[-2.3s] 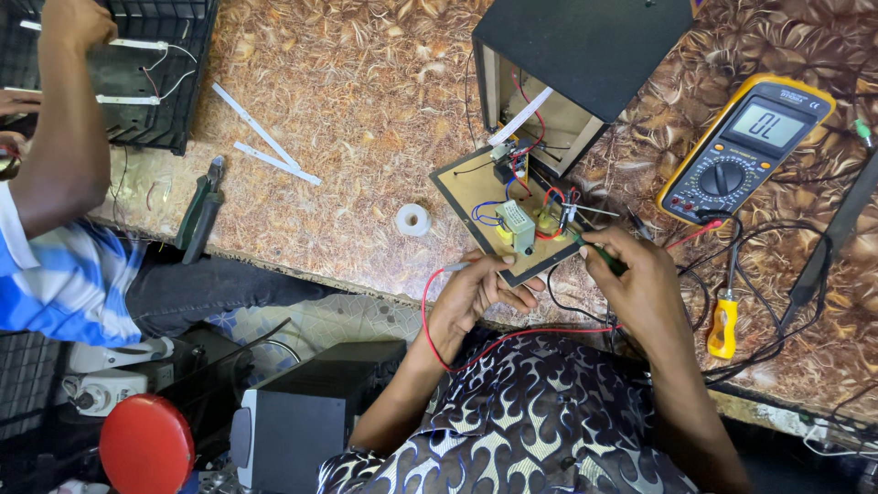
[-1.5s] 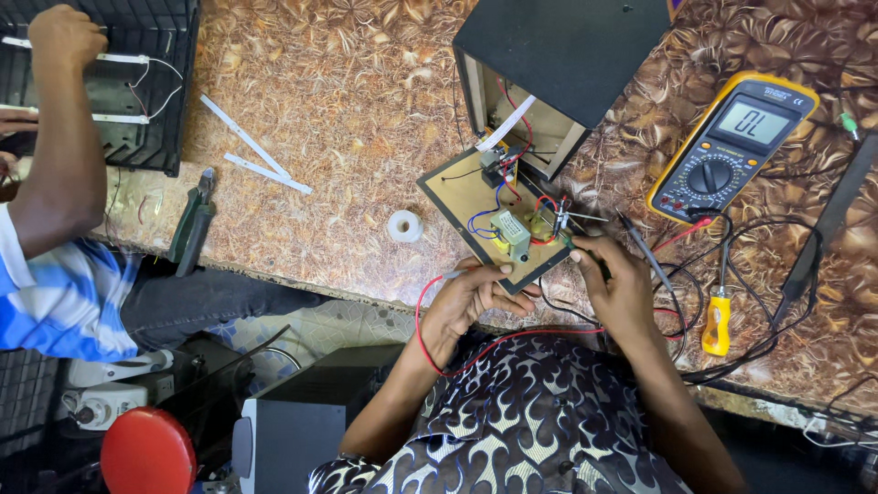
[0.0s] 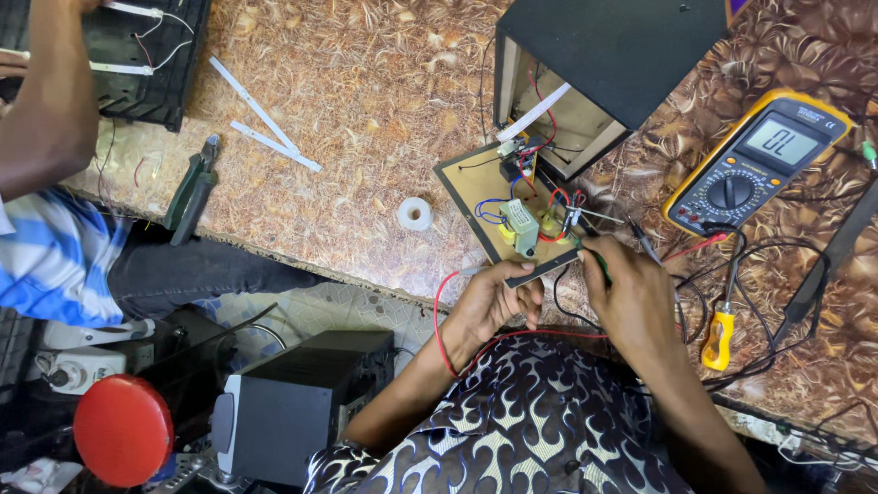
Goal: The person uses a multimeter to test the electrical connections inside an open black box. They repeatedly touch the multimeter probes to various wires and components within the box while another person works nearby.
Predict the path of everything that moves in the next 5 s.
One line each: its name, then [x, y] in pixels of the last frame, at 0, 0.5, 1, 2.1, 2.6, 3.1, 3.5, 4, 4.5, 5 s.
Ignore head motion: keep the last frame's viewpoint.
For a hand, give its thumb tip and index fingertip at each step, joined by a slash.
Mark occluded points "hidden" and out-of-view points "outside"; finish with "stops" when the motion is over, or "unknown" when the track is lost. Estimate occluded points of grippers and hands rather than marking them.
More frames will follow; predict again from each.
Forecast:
small green screwdriver: [594, 257] [605, 254] [603, 251] [575, 243] [579, 248] [594, 254] [590, 257] [590, 262] [590, 263] [593, 250]
left hand: [532, 262]/[543, 289] [541, 266]/[549, 293] [539, 271]/[543, 294] [532, 273]/[536, 290] [527, 275]/[529, 291] [523, 264]/[526, 292] [524, 268]/[523, 290] stops

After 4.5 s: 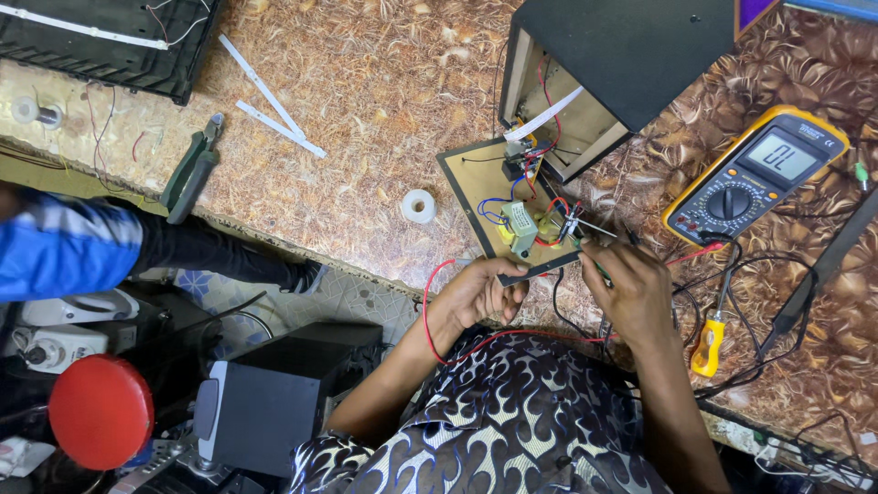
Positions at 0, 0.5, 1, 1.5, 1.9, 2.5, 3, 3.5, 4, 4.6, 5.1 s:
small green screwdriver: [594, 263] [597, 252] [580, 239] [589, 239] [673, 245] [642, 214] stops
red-tipped multimeter probe: hidden hidden hidden [466, 264] [474, 266] [473, 299] [521, 298] [525, 296] [526, 298] [525, 289] [538, 301]
black-tipped multimeter probe: [668, 255] [668, 255] [668, 255] [668, 255] [668, 255] [668, 255] [753, 227] [660, 261] [662, 270] [706, 252] [663, 249]
black power plug with cord: hidden hidden hidden hidden [622, 266] [622, 266] [622, 266] [622, 266] [622, 266] [622, 266] [602, 265]
left hand: [524, 270]/[527, 284] [520, 268]/[522, 285] [516, 270]/[519, 284] [520, 272]/[528, 281] [521, 261]/[525, 285] [491, 281]/[506, 316] [546, 295]/[573, 270] [549, 291]/[568, 270] [550, 293]/[566, 271] [546, 284]/[562, 260] [565, 296]/[579, 272]
right hand: [584, 259]/[583, 256] [582, 256]/[581, 242] [584, 242]/[582, 229] [599, 248]/[593, 236] [667, 260]/[669, 229] [713, 269]/[712, 255] [678, 289]/[688, 274] [617, 333]/[602, 299] [610, 334]/[596, 301] [640, 294]/[637, 284] [612, 281]/[610, 266]

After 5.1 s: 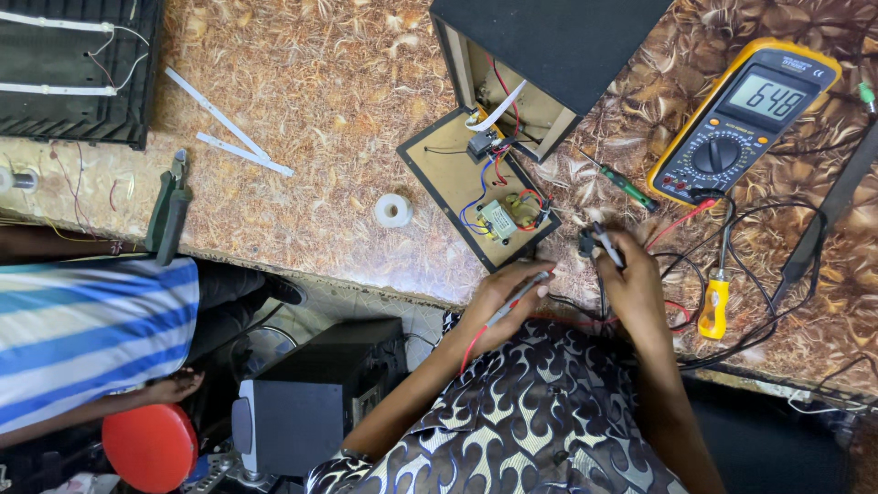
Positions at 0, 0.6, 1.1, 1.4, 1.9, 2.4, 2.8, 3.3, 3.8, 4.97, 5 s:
red-tipped multimeter probe: [519, 296] [560, 287] [563, 274] [567, 272] [568, 275] [504, 285] [515, 272] [522, 264] stops
black-tipped multimeter probe: [610, 250] [623, 242] [691, 283] [664, 308] [646, 293] stops
left hand: [545, 287]/[557, 260] [590, 290]/[602, 241] [588, 279]/[588, 234] [592, 273]/[590, 238] [589, 275]/[593, 244] [525, 270]/[525, 259] [533, 269]/[530, 241] [531, 261]/[532, 237] [534, 256]/[529, 245] stops
right hand: [601, 257]/[597, 241] [626, 260]/[633, 222] [671, 290]/[685, 256] [641, 261]/[640, 243] [610, 259]/[617, 251] stops

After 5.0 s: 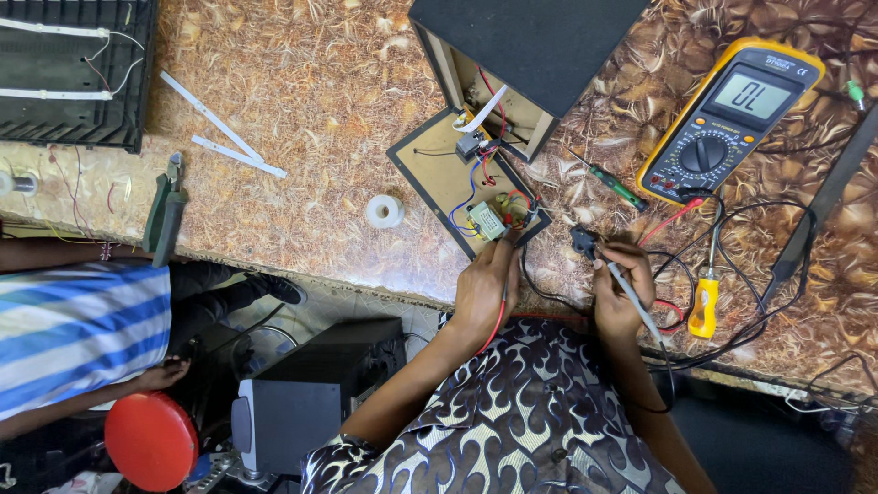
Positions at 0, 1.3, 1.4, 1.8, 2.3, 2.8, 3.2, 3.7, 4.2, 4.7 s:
red-tipped multimeter probe: [509, 262] [508, 260] [508, 257] [508, 255] [509, 255] [510, 257] [509, 260] [521, 258] [527, 271] [525, 274]
black power plug with cord: [583, 240] [583, 241] [584, 236] [584, 241] [583, 241] [580, 245] [580, 249] [592, 249] [598, 257] [595, 260]
left hand: [517, 256]/[519, 240] [517, 257]/[518, 242] [518, 256]/[518, 245] [518, 256]/[521, 239] [517, 255]/[521, 239] [519, 259]/[521, 245] [520, 258]/[522, 244] [534, 260]/[537, 242] [537, 267]/[541, 247] [535, 271]/[542, 250]
right hand: [597, 259]/[603, 252] [586, 264]/[589, 258] [587, 263]/[589, 257] [588, 265]/[590, 259] [588, 264]/[589, 258] [597, 264]/[600, 257] [596, 262]/[601, 257] [611, 265]/[614, 259] [612, 269]/[619, 266] [612, 273]/[615, 272]

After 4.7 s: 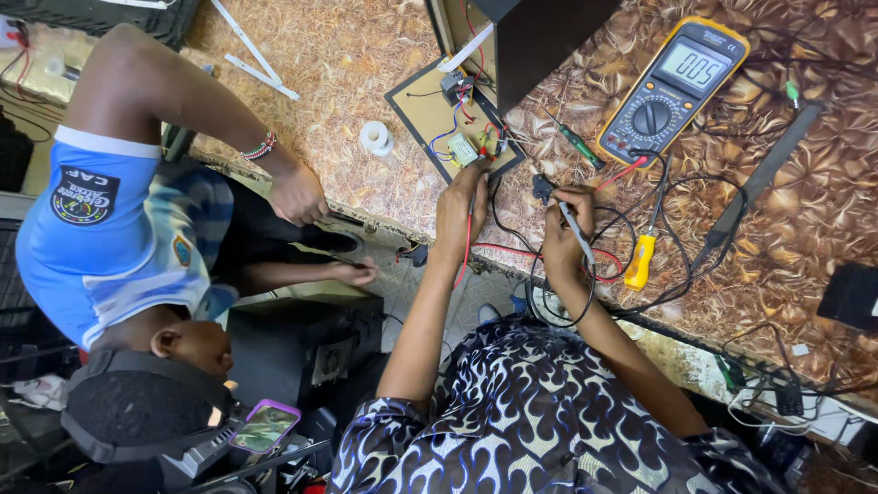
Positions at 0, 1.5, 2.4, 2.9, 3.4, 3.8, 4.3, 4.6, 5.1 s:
red-tipped multimeter probe: [477, 182] [480, 185] [480, 182] [479, 183] [479, 185] [475, 181] [473, 165] [467, 169] [463, 178]
black-tipped multimeter probe: [575, 231] [579, 233] [578, 233] [577, 232] [575, 231] [568, 229] [560, 230] stops
left hand: [486, 179]/[495, 164] [488, 180]/[496, 165] [487, 178]/[496, 164] [486, 177]/[495, 163] [488, 175]/[497, 161] [485, 173]/[493, 157] [478, 166]/[489, 151] [472, 167]/[484, 152] [471, 172]/[484, 158]
right hand: [555, 202]/[557, 197] [555, 204]/[556, 198] [554, 202]/[555, 198] [553, 201]/[555, 196] [554, 201]/[556, 193] [544, 199]/[545, 191] [537, 198]/[536, 190] stops

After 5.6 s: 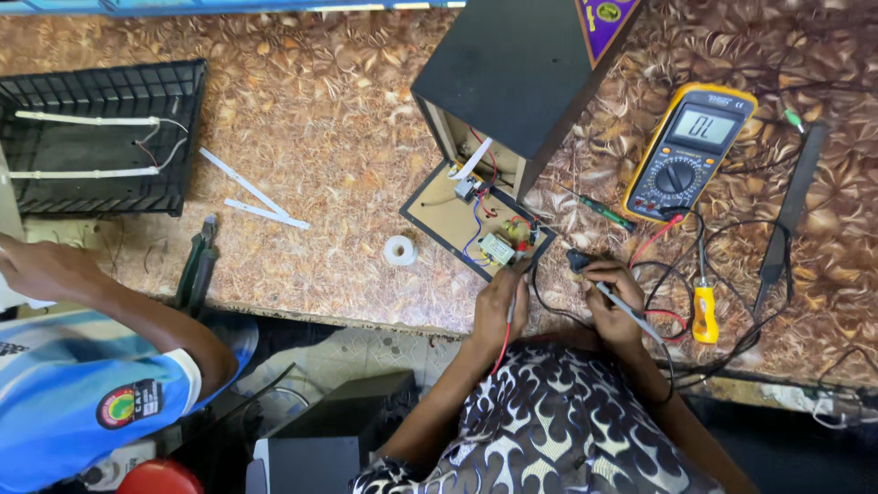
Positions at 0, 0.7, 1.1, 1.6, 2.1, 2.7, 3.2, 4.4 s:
red-tipped multimeter probe: [517, 281] [551, 301] [548, 305] [546, 300] [494, 312] [467, 302] [477, 302] [447, 307]
black-tipped multimeter probe: [626, 309] [636, 304] [634, 305] [637, 305] [642, 316] [621, 291] [605, 279] [573, 246]
left hand: [526, 282]/[535, 267] [564, 302]/[565, 303] [561, 305]/[564, 304] [560, 301]/[564, 300] [509, 313]/[517, 302] [476, 299]/[481, 282] [499, 283]/[483, 285] [465, 284]/[449, 284]
right hand: [587, 280]/[587, 275] [600, 271]/[602, 266] [598, 270]/[600, 266] [600, 271]/[602, 266] [603, 274]/[588, 270] [585, 250]/[569, 246] [565, 283]/[541, 268] [532, 274]/[524, 246]

